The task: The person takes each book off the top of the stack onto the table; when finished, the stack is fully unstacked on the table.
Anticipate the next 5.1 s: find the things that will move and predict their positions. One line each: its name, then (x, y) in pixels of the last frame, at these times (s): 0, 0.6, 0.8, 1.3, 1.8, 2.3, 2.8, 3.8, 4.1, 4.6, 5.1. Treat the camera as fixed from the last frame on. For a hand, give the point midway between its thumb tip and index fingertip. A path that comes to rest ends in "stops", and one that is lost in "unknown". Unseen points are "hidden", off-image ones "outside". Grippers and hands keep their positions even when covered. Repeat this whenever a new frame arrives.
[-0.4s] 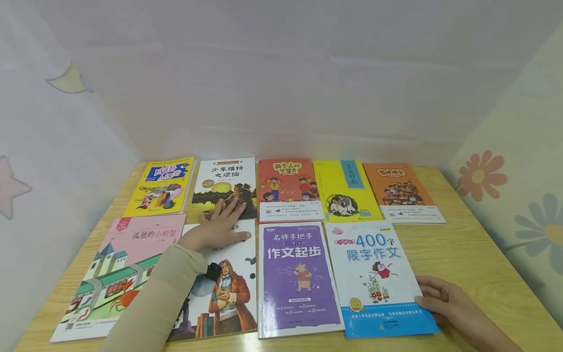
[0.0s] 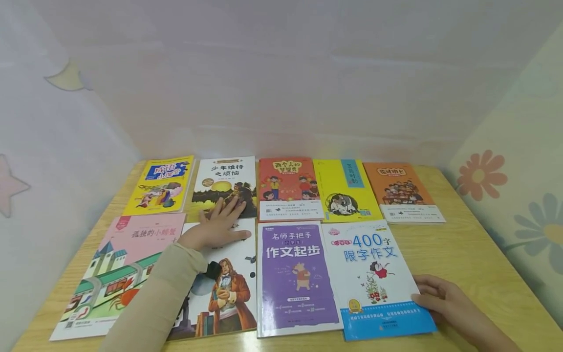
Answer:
white and blue 400 book: (374, 276) (361, 276) stops
right hand: (401, 285) (345, 227) (328, 218) (315, 217) (311, 215) (303, 216) (308, 212) (314, 207) (314, 200) (311, 199) (314, 187)

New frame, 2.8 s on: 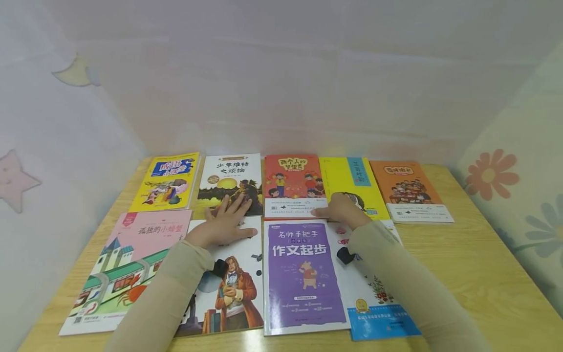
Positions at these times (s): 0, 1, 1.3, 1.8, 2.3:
right hand: (314, 210) (321, 206) (321, 198) (317, 197) (320, 185)

